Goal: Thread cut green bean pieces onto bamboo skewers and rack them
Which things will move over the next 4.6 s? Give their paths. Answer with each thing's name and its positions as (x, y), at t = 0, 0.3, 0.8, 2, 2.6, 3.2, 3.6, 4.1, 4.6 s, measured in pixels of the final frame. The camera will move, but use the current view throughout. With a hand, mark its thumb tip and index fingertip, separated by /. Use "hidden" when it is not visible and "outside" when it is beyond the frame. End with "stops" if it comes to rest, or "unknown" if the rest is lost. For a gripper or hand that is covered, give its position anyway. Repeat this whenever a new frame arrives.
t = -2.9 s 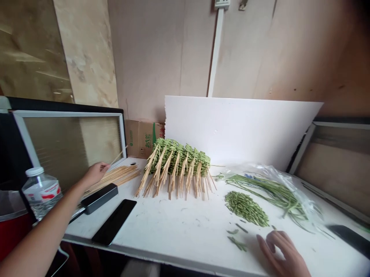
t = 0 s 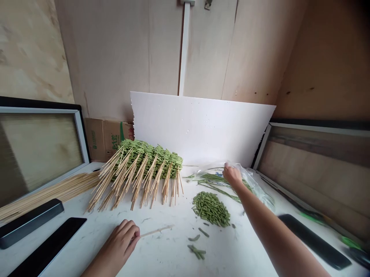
single bamboo skewer: (150, 232) (149, 234) (138, 237) hidden outside stops
long green bean: (232, 172) (234, 172) (245, 146) (205, 170) (170, 218) (111, 267) (110, 269) (108, 273) (114, 270)
left hand: (138, 235)/(137, 243) (137, 235)/(137, 242) (133, 233)/(133, 239) (152, 197)/(158, 207) (136, 203)/(135, 208) (180, 233)/(185, 238) (180, 234)/(183, 244) (181, 237)/(186, 245) (186, 252)/(191, 268)
right hand: (225, 171)/(226, 169) (225, 172)/(227, 170) (242, 139)/(244, 142) (218, 168)/(208, 168) (208, 211)/(202, 221) (190, 239)/(192, 228) (194, 240)/(195, 226) (191, 244)/(192, 242) (191, 251)/(192, 258)

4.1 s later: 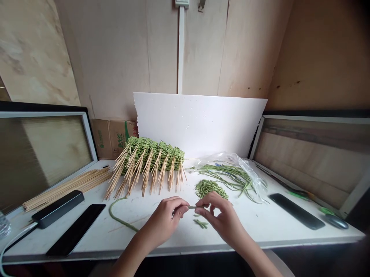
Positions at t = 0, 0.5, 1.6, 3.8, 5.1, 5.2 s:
left hand: (189, 206)/(192, 212) (193, 217)/(197, 226) (188, 200)/(194, 203) (194, 209)/(194, 204) (194, 219)/(194, 230) (195, 215)/(195, 224)
right hand: (197, 210)/(197, 209) (196, 212)/(198, 219) (199, 200)/(197, 201) (206, 194)/(204, 207) (197, 220)/(197, 224) (195, 217)/(196, 218)

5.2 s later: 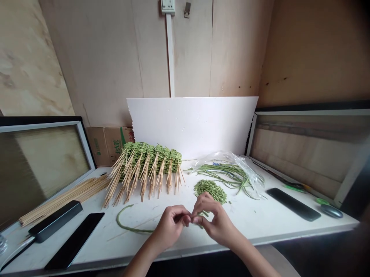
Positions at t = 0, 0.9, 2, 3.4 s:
left hand: (191, 216)/(192, 225) (189, 211)/(189, 222) (190, 208)/(191, 214) (190, 209)/(190, 206)
right hand: (191, 217)/(192, 219) (195, 210)/(191, 217) (197, 208)/(192, 212) (197, 201)/(196, 209)

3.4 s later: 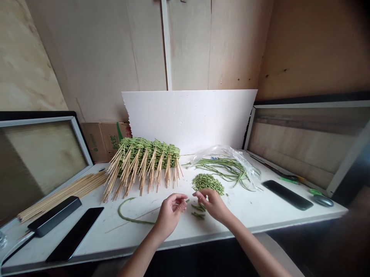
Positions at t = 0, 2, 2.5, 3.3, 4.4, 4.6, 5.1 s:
long green bean: (138, 222) (150, 222) (151, 221) (139, 217) stops
right hand: (195, 194)/(194, 201) (189, 199)/(189, 204) (189, 199)/(189, 204) (192, 196)/(190, 199) (190, 204)/(190, 207) (191, 197)/(192, 200) (188, 201)/(187, 201)

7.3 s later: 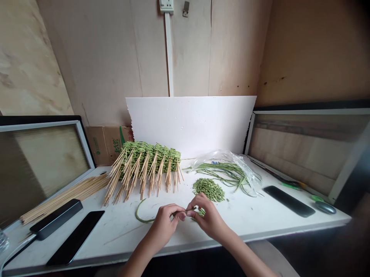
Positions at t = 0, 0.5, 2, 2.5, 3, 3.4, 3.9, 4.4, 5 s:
single bamboo skewer: (131, 230) (131, 230) (131, 230) (131, 230) (131, 230) (131, 230) (136, 219) stops
long green bean: (150, 221) (151, 219) (150, 225) (148, 222) (181, 211) (161, 217) (162, 216) (172, 211) (186, 222)
left hand: (185, 212)/(188, 218) (185, 208)/(188, 215) (181, 217)/(187, 225) (182, 206)/(185, 209) (181, 209)/(183, 203) (139, 233)/(143, 222) (145, 211)/(148, 214) (183, 208)/(185, 211) (183, 221)/(186, 230)
right hand: (187, 211)/(188, 214) (190, 206)/(191, 209) (188, 217)/(189, 220) (193, 205)/(195, 209) (186, 207)/(185, 210) (193, 197)/(192, 201) (193, 198)/(192, 201) (189, 207)/(188, 205) (187, 218)/(187, 222)

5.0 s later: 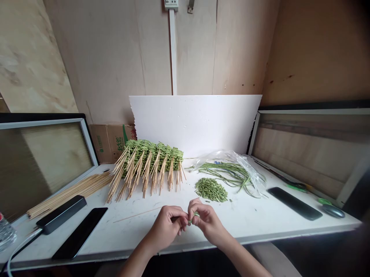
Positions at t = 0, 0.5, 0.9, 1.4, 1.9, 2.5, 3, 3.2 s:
long green bean: (189, 222) (187, 222) (163, 243) (165, 250) (179, 209) (179, 219) stops
left hand: (186, 220)/(188, 230) (192, 219)/(187, 229) (181, 199)/(184, 203) (189, 208)/(186, 203) (186, 208)/(186, 209) (188, 217)/(189, 226) (185, 206)/(190, 209) (186, 207)/(189, 206)
right hand: (190, 218)/(190, 222) (192, 218)/(191, 222) (194, 205)/(197, 206) (192, 208)/(188, 203) (198, 204)/(194, 201) (192, 211)/(191, 222) (197, 201)/(198, 203) (197, 202)/(198, 208)

